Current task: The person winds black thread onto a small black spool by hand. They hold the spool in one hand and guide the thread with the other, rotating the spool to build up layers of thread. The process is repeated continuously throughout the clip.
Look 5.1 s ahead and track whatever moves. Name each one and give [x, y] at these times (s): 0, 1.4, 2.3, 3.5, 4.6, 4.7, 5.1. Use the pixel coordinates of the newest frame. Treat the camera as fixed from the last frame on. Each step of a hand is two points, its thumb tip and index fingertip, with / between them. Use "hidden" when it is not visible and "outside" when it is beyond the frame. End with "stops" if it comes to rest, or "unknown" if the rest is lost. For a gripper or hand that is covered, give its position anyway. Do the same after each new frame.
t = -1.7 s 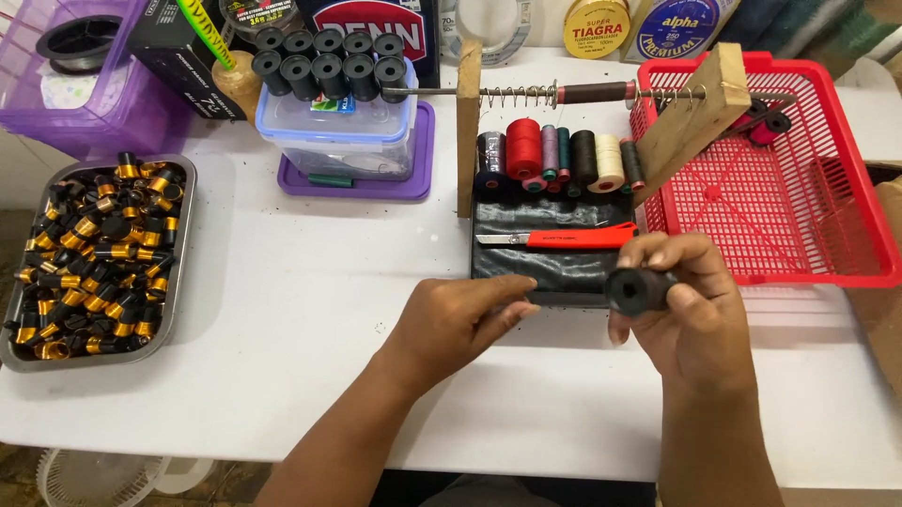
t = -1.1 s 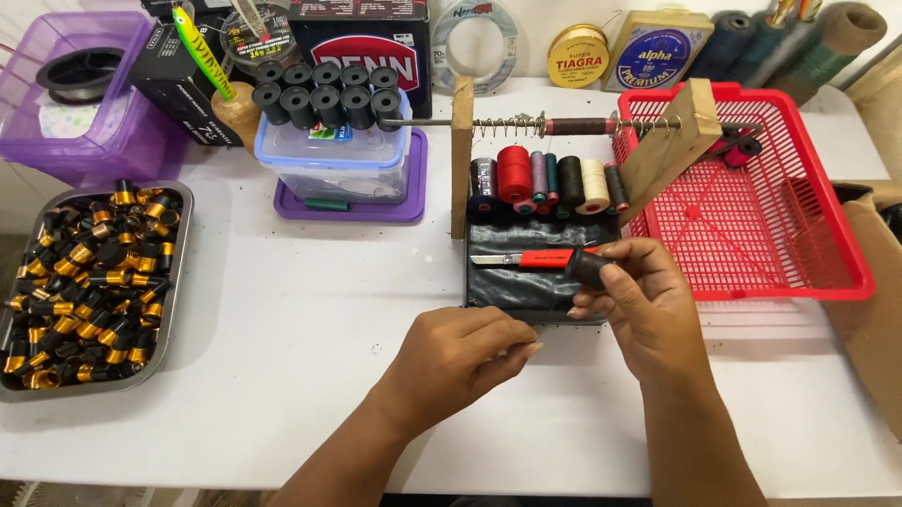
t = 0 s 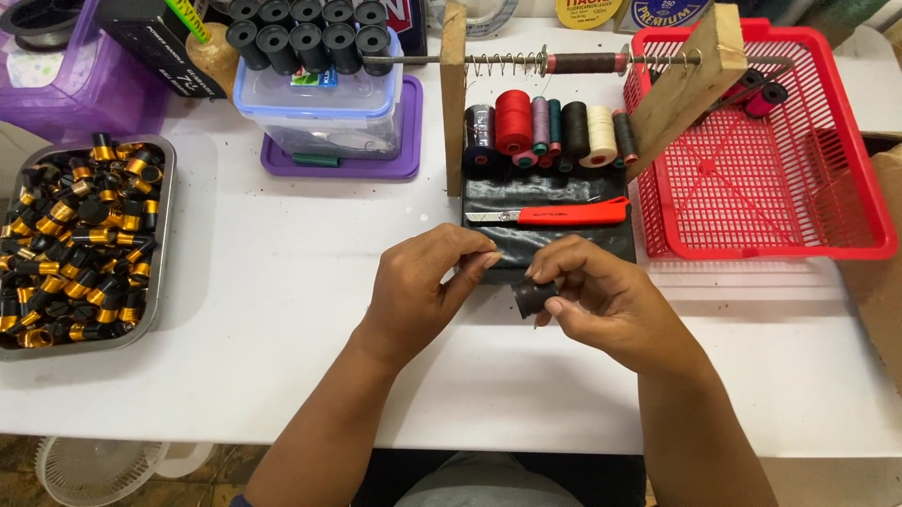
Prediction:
small black spool: [536, 297] [577, 242] [533, 297] [608, 231] [534, 284] [533, 289] [530, 295]
left hand: [493, 251]/[496, 250] [528, 303]/[537, 302] [489, 253]/[492, 249] [530, 303]/[531, 300] [496, 265]/[502, 262] stops
right hand: [546, 309]/[538, 284] [592, 243]/[596, 227] [547, 308]/[538, 282] [635, 234]/[636, 217] [546, 299]/[541, 267] [545, 300]/[539, 269] [543, 302]/[534, 274]

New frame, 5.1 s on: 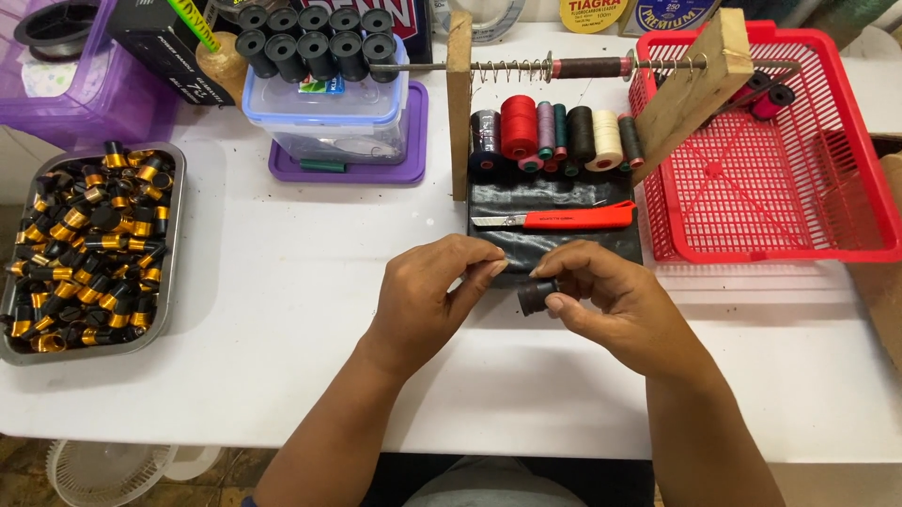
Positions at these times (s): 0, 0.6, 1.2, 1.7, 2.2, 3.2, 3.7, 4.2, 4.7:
small black spool: [537, 296] [538, 302] [625, 231] [585, 243] [539, 296] [556, 306] [640, 243] [616, 231] [552, 268]
left hand: [499, 261]/[504, 258] [500, 257]/[503, 253] [540, 315]/[540, 299] [530, 308]/[539, 303] [503, 270]/[509, 269] [503, 265]/[508, 263] [531, 307]/[539, 277] [534, 316]/[535, 318] [511, 295]/[517, 294]
right hand: [550, 303]/[541, 275] [555, 315]/[546, 292] [657, 233]/[655, 219] [603, 245]/[608, 228] [554, 305]/[549, 279] [578, 313]/[568, 295] [672, 251]/[675, 230] [645, 234]/[645, 219] [566, 279]/[566, 254]

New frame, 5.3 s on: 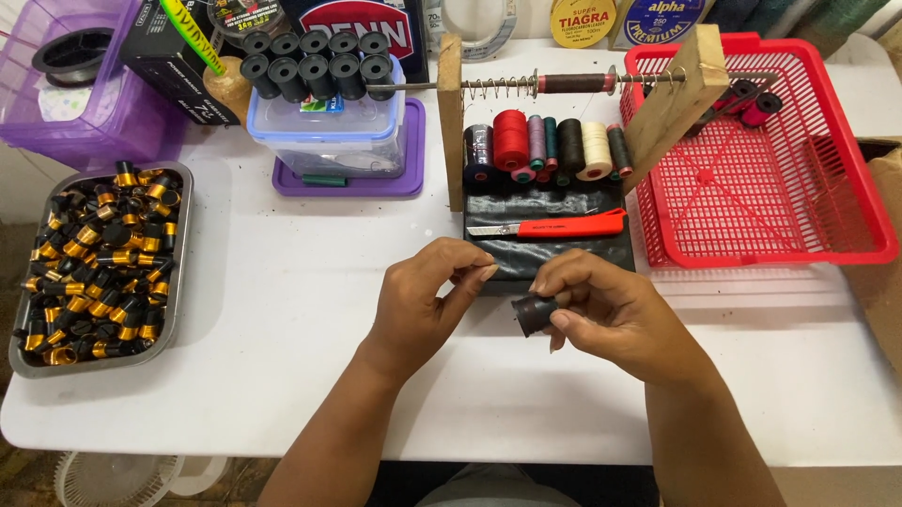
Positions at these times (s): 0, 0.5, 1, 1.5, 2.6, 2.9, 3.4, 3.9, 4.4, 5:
small black spool: [536, 313] [552, 322] [609, 281] [606, 246] [535, 284] [529, 293] [536, 292] [542, 294] [546, 283] [533, 285]
left hand: [490, 268]/[492, 263] [493, 269]/[494, 266] [515, 290]/[520, 282] [538, 321]/[545, 312] [509, 282]/[515, 282] [504, 275]/[509, 273] [507, 276]/[512, 272] [512, 278]/[518, 271] [535, 316]/[530, 264] [521, 299]/[525, 263]
right hand: [552, 319]/[541, 298] [576, 324]/[562, 302] [646, 282]/[629, 261] [641, 252]/[630, 230] [548, 299]/[544, 269] [544, 308]/[537, 280] [552, 309]/[544, 281] [559, 307]/[553, 282] [564, 297]/[559, 270] [526, 304]/[534, 257]

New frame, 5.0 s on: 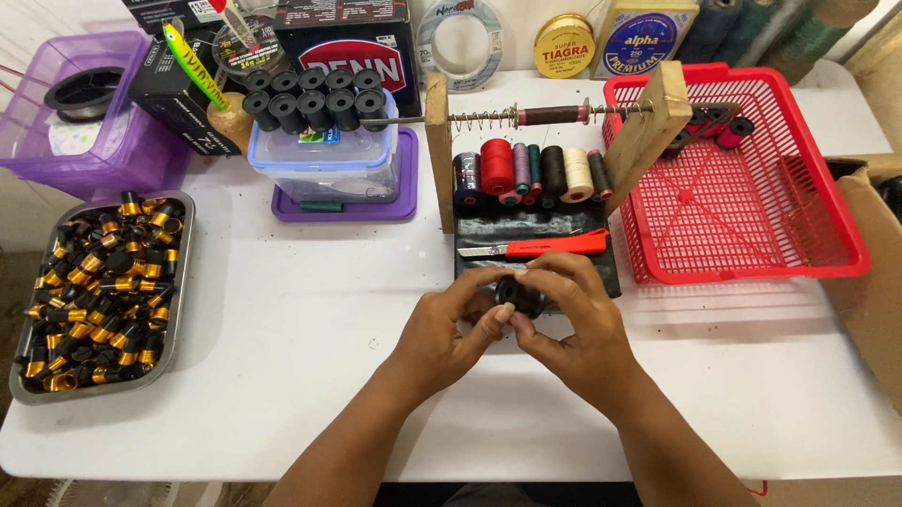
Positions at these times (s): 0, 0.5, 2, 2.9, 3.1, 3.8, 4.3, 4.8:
small black spool: [519, 296] [522, 292] [523, 294] [526, 296] [528, 296] [525, 302] [530, 300] [615, 253]
left hand: [508, 309]/[511, 275] [506, 302]/[516, 274] [505, 300]/[519, 277] [502, 317]/[515, 275] [508, 322]/[511, 265] [507, 320]/[515, 275] [512, 324]/[514, 272] [518, 331]/[525, 322]
right hand: [513, 314]/[518, 269] [513, 309]/[515, 273] [512, 311]/[515, 268] [545, 313]/[539, 268] [540, 325]/[545, 271] [535, 322]/[525, 288] [539, 328]/[542, 280] [635, 266]/[634, 245]

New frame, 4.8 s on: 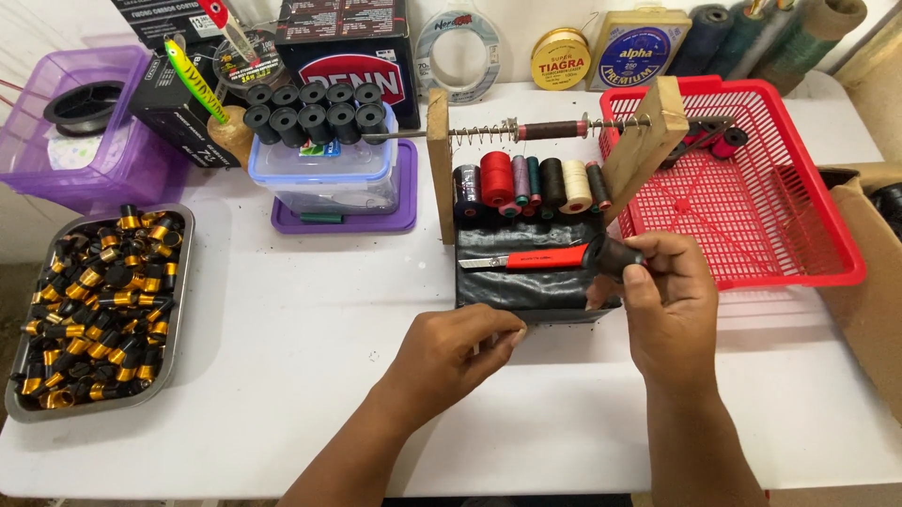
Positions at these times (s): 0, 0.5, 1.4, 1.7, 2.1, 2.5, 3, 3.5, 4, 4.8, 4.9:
small black spool: [613, 258] [573, 269] [523, 337] [549, 341] [616, 248] [611, 244] [585, 254] [556, 268] [529, 296] [520, 317] [522, 319]
left hand: [518, 337]/[525, 328] [510, 341]/[513, 339] [464, 281]/[471, 276] [484, 293]/[483, 284] [521, 340]/[520, 323] [520, 343]/[517, 344] [514, 352]/[511, 356] [499, 334]/[493, 341] [463, 288]/[465, 290] [464, 277]/[465, 275] [465, 277]/[466, 275]
right hand: [633, 271]/[632, 250] [591, 267]/[589, 256] [541, 339]/[525, 319] [572, 330]/[550, 317] [648, 243]/[634, 238] [642, 239]/[629, 234] [607, 253]/[602, 243] [570, 271]/[567, 259] [546, 296]/[535, 279] [535, 328]/[519, 304] [538, 330]/[523, 308]

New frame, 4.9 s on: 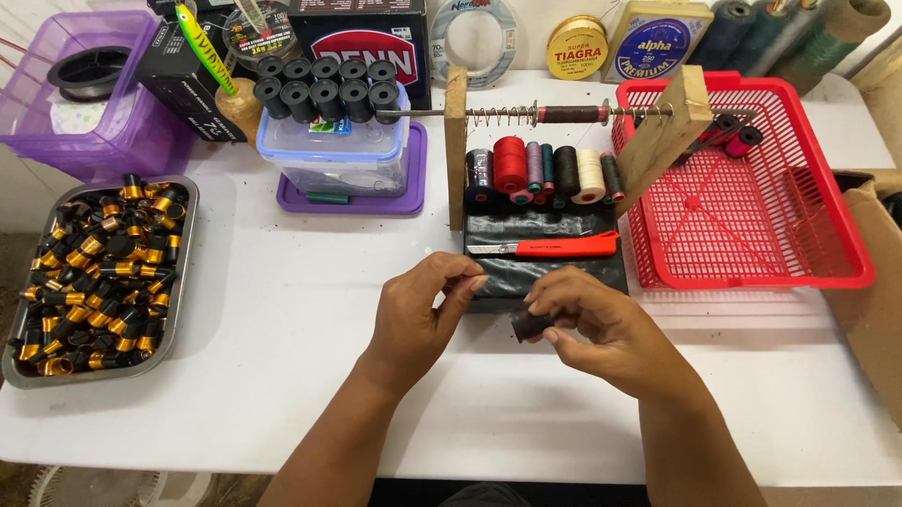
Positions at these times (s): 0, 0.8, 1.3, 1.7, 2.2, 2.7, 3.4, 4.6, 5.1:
small black spool: [531, 323] [573, 341] [650, 282] [631, 247] [556, 284] [530, 321] [535, 337] [643, 268] [615, 230]
left hand: [477, 277]/[478, 275] [507, 303]/[506, 301] [510, 320]/[516, 289] [537, 351]/[533, 353] [509, 318]/[512, 318] [471, 279]/[475, 280] [470, 272]/[473, 276] [504, 308]/[508, 305] [512, 312]/[515, 310]
right hand: [548, 335]/[534, 311] [596, 347]/[583, 321] [691, 281]/[668, 259] [662, 242]/[652, 234] [564, 287]/[562, 267] [541, 330]/[534, 307] [551, 343]/[544, 330] [667, 289]/[664, 249] [632, 239]/[633, 217]

